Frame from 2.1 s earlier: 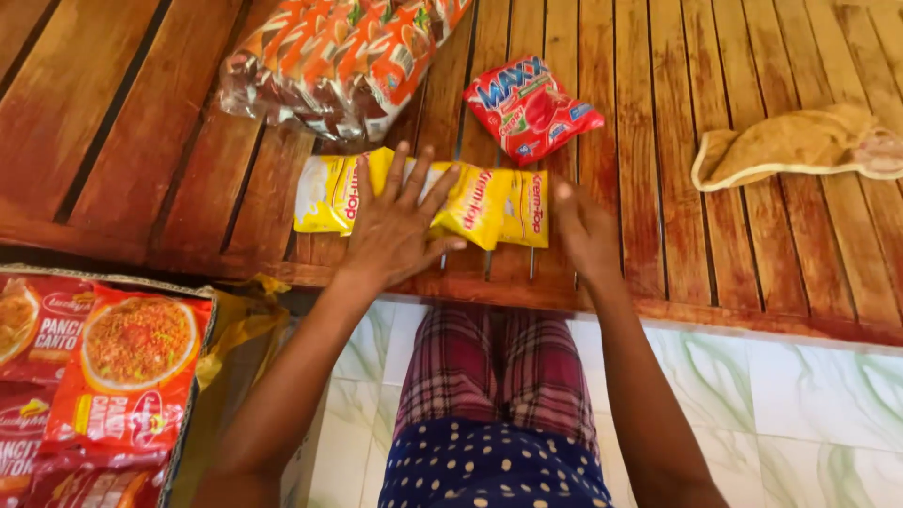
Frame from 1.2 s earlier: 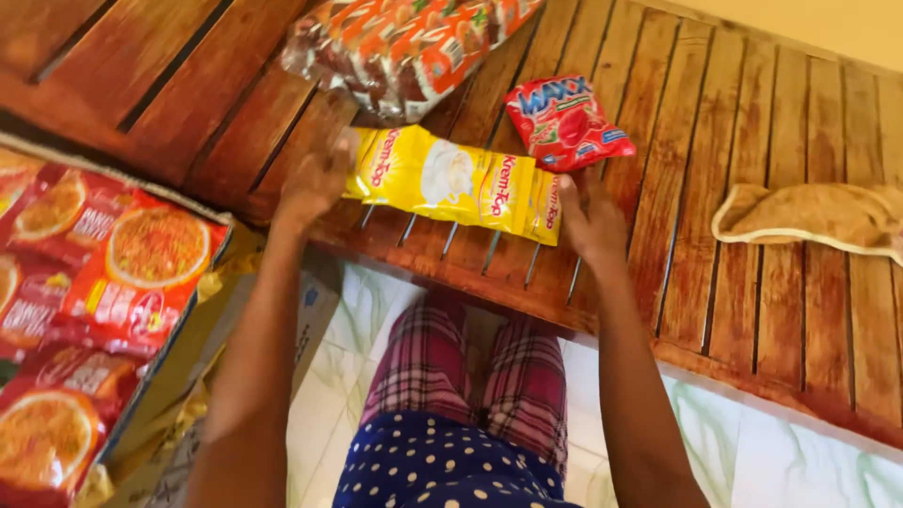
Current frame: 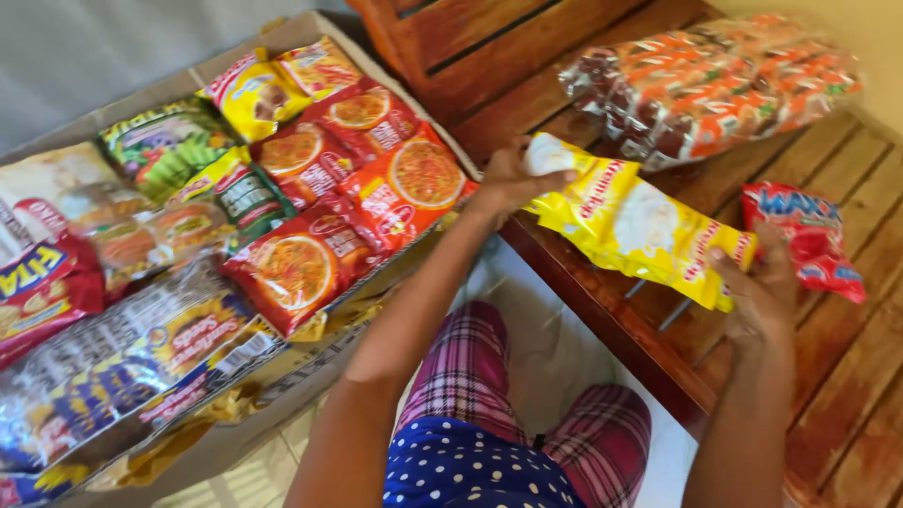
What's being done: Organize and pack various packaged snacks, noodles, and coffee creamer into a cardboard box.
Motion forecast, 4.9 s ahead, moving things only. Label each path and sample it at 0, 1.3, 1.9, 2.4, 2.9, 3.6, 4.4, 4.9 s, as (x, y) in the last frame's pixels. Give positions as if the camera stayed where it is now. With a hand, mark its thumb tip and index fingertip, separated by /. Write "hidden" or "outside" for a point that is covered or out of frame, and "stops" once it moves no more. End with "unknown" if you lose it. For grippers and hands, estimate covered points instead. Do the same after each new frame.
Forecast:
yellow Krem-Top creamer sachets: (638, 223) (324, 101) (101, 107) outside outside outside outside outside
left hand: (573, 177)/(552, 153) (213, 87)/(148, 46) outside outside outside outside outside (266, 45)/outside
right hand: (714, 255)/(754, 223) (442, 91)/(463, 40) (256, 73)/(275, 14) (104, 70)/(123, 1) outside outside (67, 87)/(51, 38) (355, 51)/(360, 10)

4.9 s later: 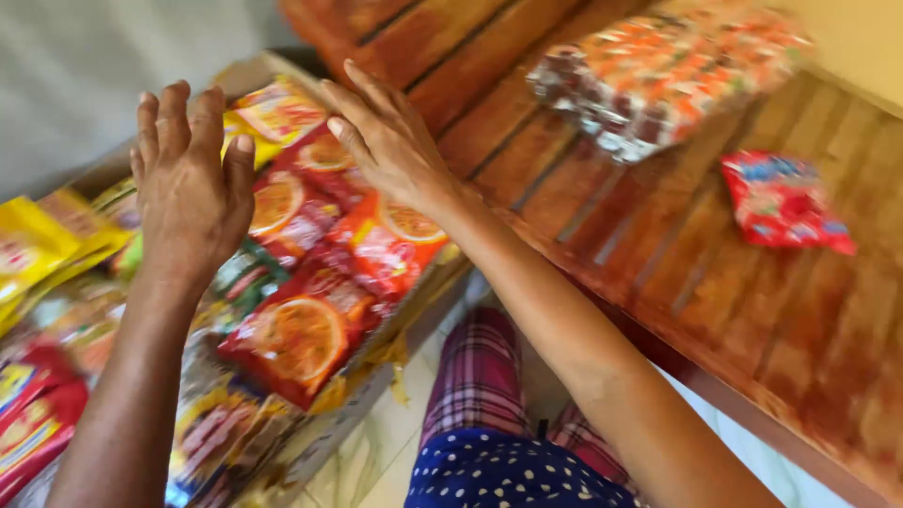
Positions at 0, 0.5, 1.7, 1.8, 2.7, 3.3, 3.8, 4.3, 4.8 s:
red Maxx candy bag: (783, 202) (783, 202) (751, 222) (758, 223) (754, 236) (740, 258) (735, 277) (738, 281) (747, 281)
left hand: (244, 140)/(213, 94) (564, 136)/(557, 89) (726, 243)/(718, 224) (722, 246)/(714, 224) (699, 255)/(694, 209) (721, 190)/(705, 191) (727, 206)/(721, 205) (728, 204)/(724, 194) (731, 209)/(725, 208)
right hand: (334, 122)/(329, 79) (617, 127)/(627, 93) (781, 262)/(804, 258) (778, 270)/(801, 261) (810, 299)/(844, 275) (824, 225)/(812, 238) (813, 232)/(814, 233) (822, 232)/(826, 230) (834, 229)/(837, 226)

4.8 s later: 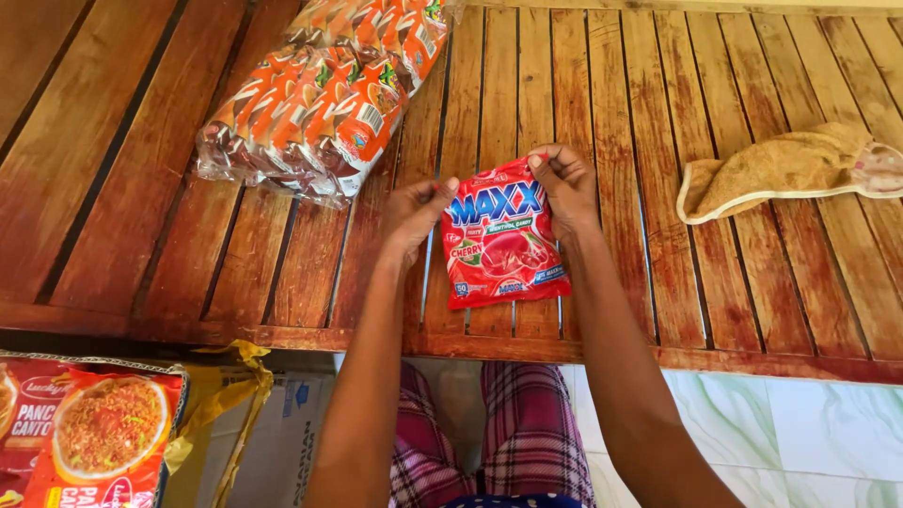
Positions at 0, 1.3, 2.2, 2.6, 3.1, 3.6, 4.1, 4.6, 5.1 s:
red Maxx candy bag: (504, 234) (487, 253) (476, 236) (470, 241) (469, 238) (466, 241) (465, 242) (465, 240) (470, 246)
left hand: (450, 182)/(449, 180) (431, 206)/(425, 212) (425, 194)/(426, 193) (408, 178)/(410, 201) (407, 183)/(399, 197) (397, 249)/(382, 228) (396, 260)/(383, 238) (385, 272)/(384, 258) (444, 248)/(443, 226)
right hand: (531, 158)/(532, 154) (531, 160)/(537, 158) (535, 181)/(535, 199) (537, 177)/(535, 190) (530, 172)/(535, 184) (534, 228)/(541, 241) (533, 247)/(539, 215) (538, 240)/(537, 224) (497, 236)/(500, 226)

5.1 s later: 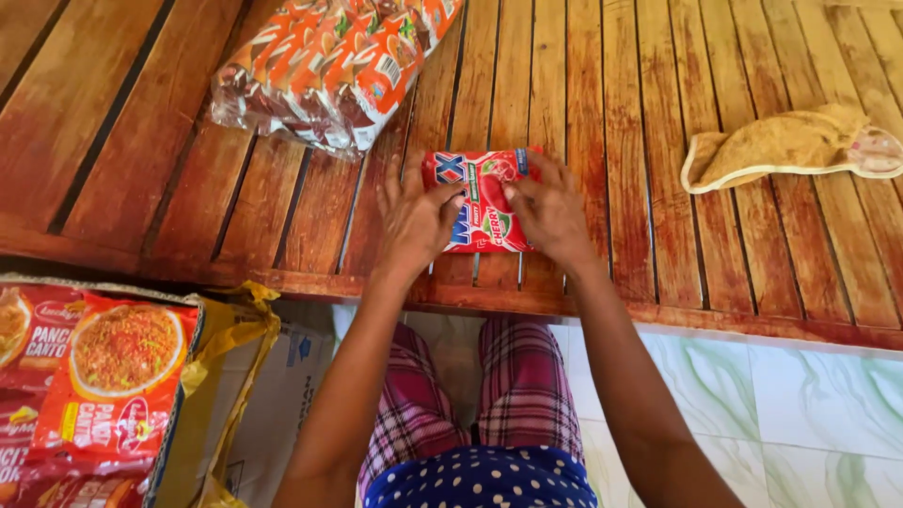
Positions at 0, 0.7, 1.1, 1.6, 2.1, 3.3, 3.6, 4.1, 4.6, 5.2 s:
red Maxx candy bag: (483, 200) (493, 212) (518, 154) (493, 207) (488, 208) (490, 220) (490, 220) (491, 220) (486, 209) (485, 210)
left hand: (459, 198)/(458, 179) (467, 187)/(461, 176) (461, 175)/(471, 138) (444, 228)/(448, 192) (472, 198)/(450, 165) (469, 193)/(466, 190) (439, 178)/(454, 191) (427, 172)/(424, 189) (409, 163)/(405, 183) (421, 208)/(404, 176)
right hand: (509, 192)/(513, 184) (522, 179)/(529, 162) (542, 160)/(552, 148) (554, 192)/(547, 191) (525, 196)/(543, 176) (520, 187)/(523, 173) (543, 172)/(540, 169) (553, 164)/(554, 177) (555, 169)/(552, 175) (550, 201)/(560, 184)

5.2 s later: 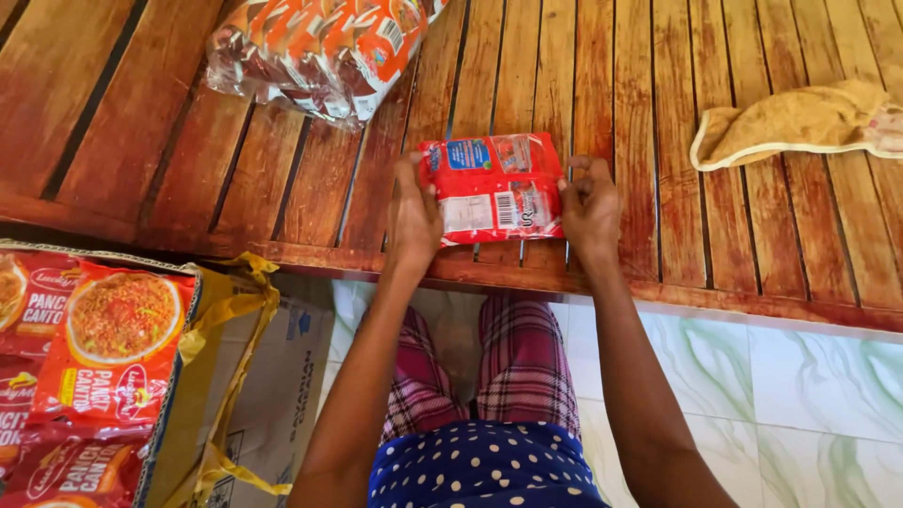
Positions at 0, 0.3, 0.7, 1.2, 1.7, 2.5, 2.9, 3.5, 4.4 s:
red Maxx candy bag: (494, 188) (498, 187) (497, 188) (489, 163) (503, 165) (457, 182) (339, 172) outside outside
left hand: (428, 184)/(411, 150) (417, 194)/(416, 169) (462, 180)/(444, 148) (437, 184)/(426, 142) (419, 132)/(416, 136) (368, 172)/(376, 151) (196, 203)/(182, 162) outside outside
right hand: (561, 180)/(572, 162) (571, 186)/(568, 174) (551, 174)/(552, 155) (545, 183)/(549, 157) (575, 126)/(574, 144) (516, 151)/(510, 139) (404, 127)/(394, 110) (61, 158)/(26, 137) outside

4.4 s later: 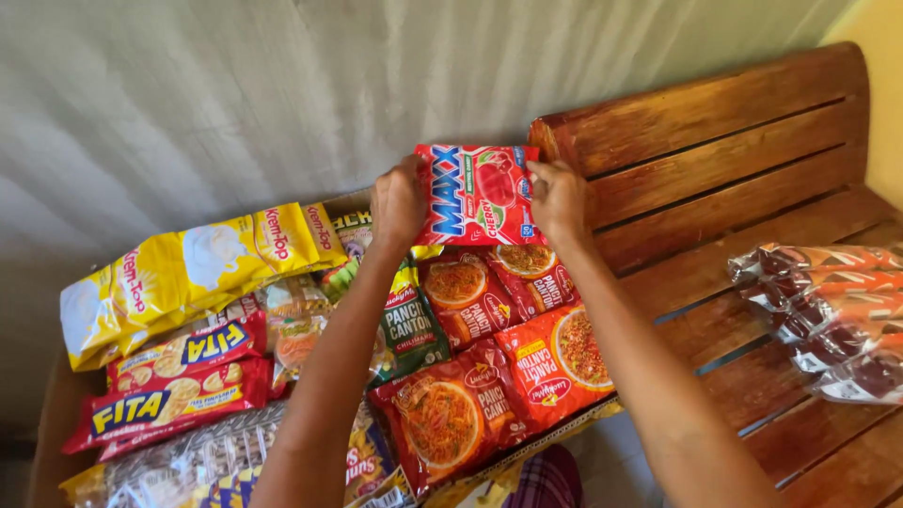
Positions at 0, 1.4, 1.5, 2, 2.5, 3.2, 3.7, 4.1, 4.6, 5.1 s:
red Maxx candy bag: (477, 195) (487, 220) stops
clear multipack of orange snacks: (832, 313) (832, 313) (832, 313) (894, 322) outside outside outside outside outside outside
left hand: (418, 175)/(424, 158) (442, 194)/(439, 191) (477, 191)/(473, 186) (721, 280)/(695, 276) (797, 388)/(836, 359) outside/(888, 455) (821, 502)/outside (803, 489)/(799, 499) (794, 491)/(792, 501) outside
right hand: (539, 176)/(529, 161) (561, 181)/(555, 164) (605, 186)/(595, 166) (790, 326)/(835, 299) (876, 417)/(859, 402) outside outside outside outside outside

